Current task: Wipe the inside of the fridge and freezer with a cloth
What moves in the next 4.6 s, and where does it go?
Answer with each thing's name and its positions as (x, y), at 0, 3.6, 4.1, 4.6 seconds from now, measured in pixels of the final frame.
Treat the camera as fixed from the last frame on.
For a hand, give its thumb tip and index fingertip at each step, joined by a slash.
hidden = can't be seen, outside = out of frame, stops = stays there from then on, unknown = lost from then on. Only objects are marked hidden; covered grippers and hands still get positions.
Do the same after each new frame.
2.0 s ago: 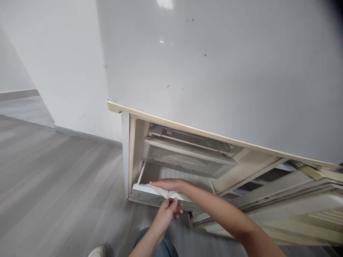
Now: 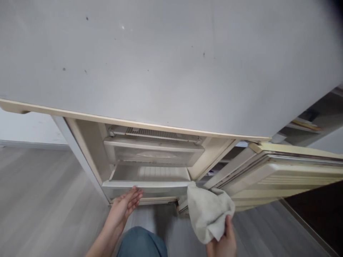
white cloth: (209, 211) (137, 185) (179, 180) hidden
translucent freezer drawer: (148, 181) (151, 172) stops
right hand: (226, 214)/(219, 207) (136, 190)/(133, 186) (169, 182)/(171, 181) unknown

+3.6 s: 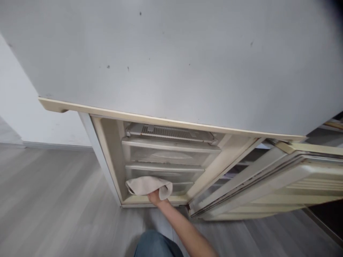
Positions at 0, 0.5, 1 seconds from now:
white cloth: (149, 186) (191, 182) hidden
right hand: (148, 191)/(145, 187) (182, 184)/(183, 183) unknown

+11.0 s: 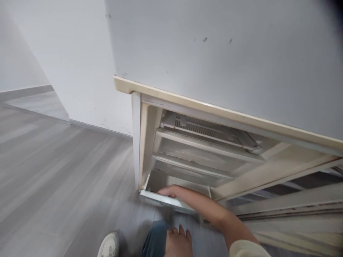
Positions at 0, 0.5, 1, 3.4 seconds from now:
white cloth: hidden hidden (160, 195) (208, 231)
left hand: (187, 242)/(188, 230) (190, 253)/(189, 230) (193, 253)/(192, 230) (157, 200)/(155, 199)

